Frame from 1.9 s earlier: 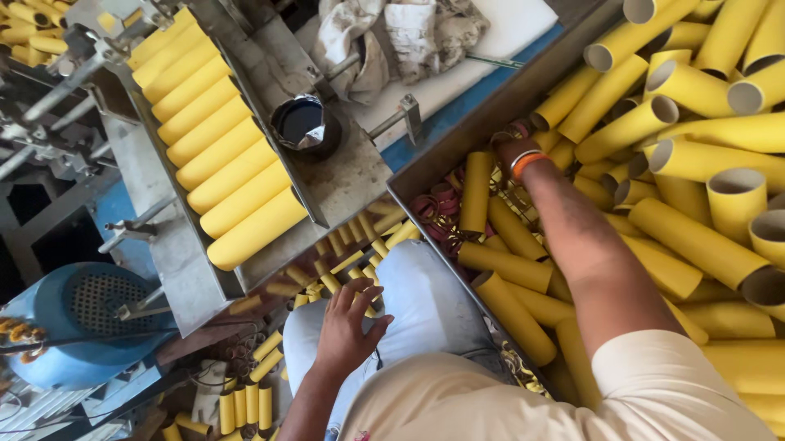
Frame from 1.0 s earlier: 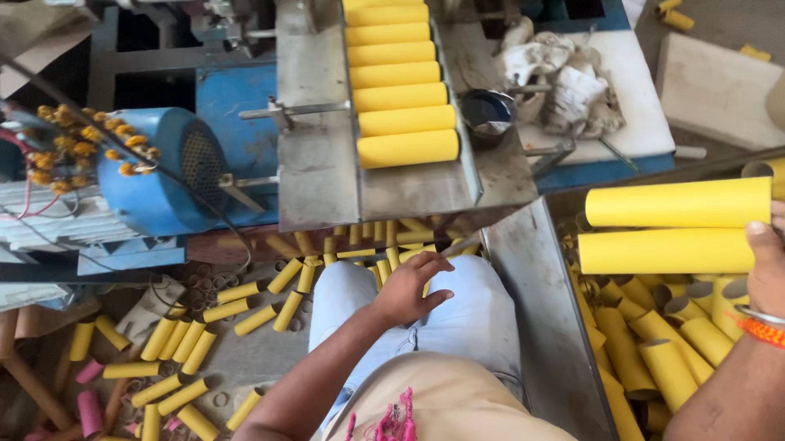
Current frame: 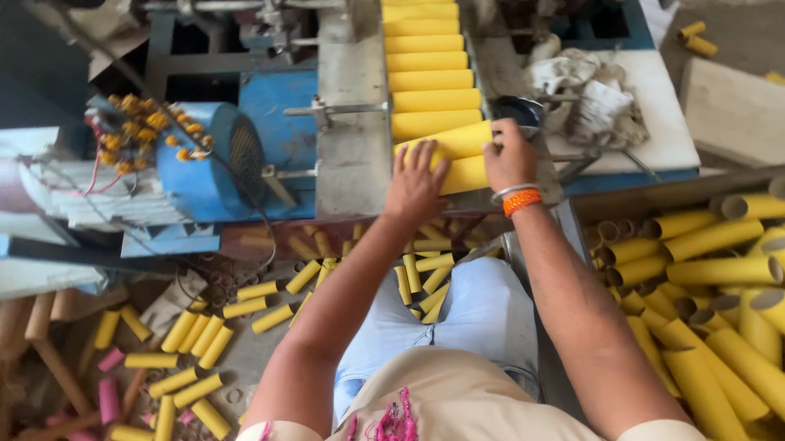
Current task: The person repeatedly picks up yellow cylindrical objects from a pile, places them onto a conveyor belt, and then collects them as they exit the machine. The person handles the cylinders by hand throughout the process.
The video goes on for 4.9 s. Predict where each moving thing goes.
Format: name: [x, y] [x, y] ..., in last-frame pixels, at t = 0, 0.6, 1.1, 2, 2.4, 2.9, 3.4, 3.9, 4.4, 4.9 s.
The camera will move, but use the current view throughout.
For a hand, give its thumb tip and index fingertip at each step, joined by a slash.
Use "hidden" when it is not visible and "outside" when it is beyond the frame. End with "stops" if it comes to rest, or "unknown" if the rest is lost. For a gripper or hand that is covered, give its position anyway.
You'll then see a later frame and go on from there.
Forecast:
yellow cardboard tube: [446, 142] [424, 64] stops
yellow cardboard tube: [454, 175] [427, 84] stops
yellow cardboard tube: hidden hidden hidden [670, 184] [522, 170] [457, 163] [435, 129] stops
yellow cardboard tube: hidden hidden hidden [663, 236] [524, 206] [460, 193] [439, 154] stops
left hand: [447, 206]/[445, 158] [495, 239]/[494, 188] [598, 298]/[594, 273] [516, 271]/[514, 255] [434, 217]/[419, 198] [444, 216]/[440, 171] [511, 261]/[513, 209] [575, 328]/[589, 283] [573, 331]/[590, 291] [519, 288]/[523, 250]
right hand: [485, 141]/[489, 126] [649, 287]/[655, 276] [587, 272]/[585, 256] [748, 218]/[751, 214] [581, 185]/[581, 175] [528, 173]/[530, 154] [657, 317]/[657, 298] [620, 342]/[623, 334] [668, 366]/[671, 361] [742, 226]/[730, 221]

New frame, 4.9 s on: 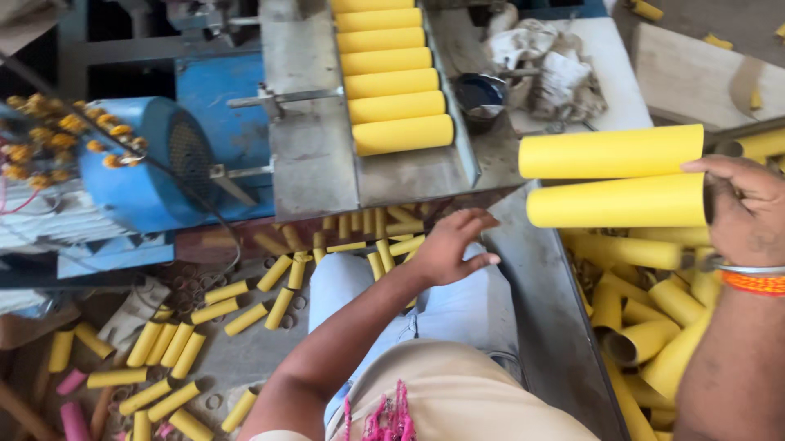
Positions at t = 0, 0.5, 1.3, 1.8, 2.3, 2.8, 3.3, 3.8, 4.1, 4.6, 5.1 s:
yellow cardboard tube: [610, 152] [447, 137] [393, 107] stops
yellow cardboard tube: [617, 202] [454, 171] [399, 133] stops
yellow cardboard tube: hidden hidden hidden hidden hidden [641, 197] [435, 170] [403, 142] [398, 114] stops
yellow cardboard tube: hidden hidden hidden hidden hidden [693, 253] [518, 207] [458, 178] [410, 178] [401, 139] [401, 139]
left hand: [494, 261]/[495, 223] [404, 223]/[382, 183] [511, 249]/[519, 205] [538, 283]/[552, 242] [537, 281]/[552, 249] [567, 231]/[564, 176] [428, 196]/[428, 145] [424, 172]/[414, 130] [414, 200]/[421, 155] [475, 235]/[485, 198] [530, 297]/[547, 251]
right hand: [702, 178]/[691, 175] [508, 138]/[509, 126] [565, 246]/[580, 225] [523, 235]/[534, 219] [604, 232]/[605, 229] [734, 249]/[730, 218] [565, 179]/[554, 167] [504, 155]/[496, 142] [533, 164]/[525, 147] [598, 270]/[600, 252] [578, 274]/[575, 261]

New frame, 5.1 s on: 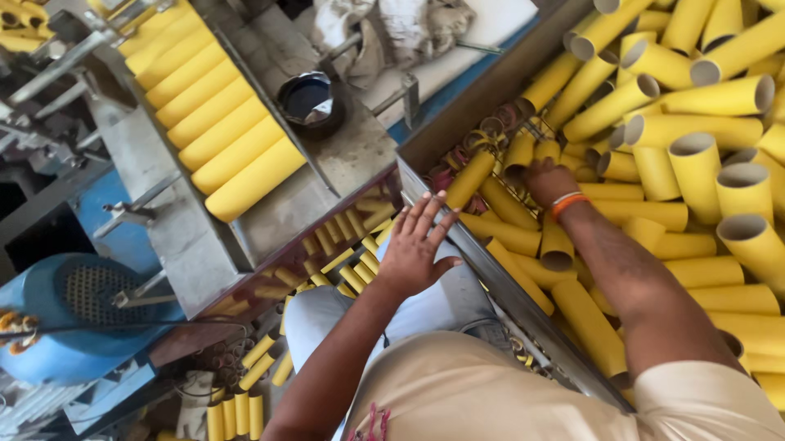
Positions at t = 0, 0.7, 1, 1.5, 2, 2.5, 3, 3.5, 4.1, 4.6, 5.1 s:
yellow cardboard tube: [520, 152] [440, 106] [330, 173] [255, 182] [228, 166] stops
yellow cardboard tube: [546, 153] [460, 158] [358, 208] [280, 209] [246, 190] stops
yellow cardboard tube: hidden hidden hidden hidden hidden hidden hidden hidden [339, 140] [202, 193] [233, 172]
yellow cardboard tube: hidden hidden hidden hidden hidden hidden hidden hidden [395, 173] [271, 195] [250, 205]
left hand: [461, 262]/[454, 209] [401, 275]/[391, 255] [303, 268]/[290, 262] [294, 235]/[252, 194] [298, 229]/[261, 195] [461, 263]/[455, 218] [455, 265]/[453, 224] [456, 257]/[467, 214] [363, 249]/[346, 227] [288, 211]/[256, 183] [285, 221]/[289, 194]
right hand: [535, 188]/[528, 176] [528, 107]/[525, 96] [402, 152]/[393, 138] [319, 155]/[306, 149] [519, 143]/[517, 130] [459, 210]/[458, 186] [473, 150]/[468, 129] [478, 197]/[471, 194] [453, 94]/[458, 67] [297, 139]/[293, 126] [552, 186]/[556, 168]

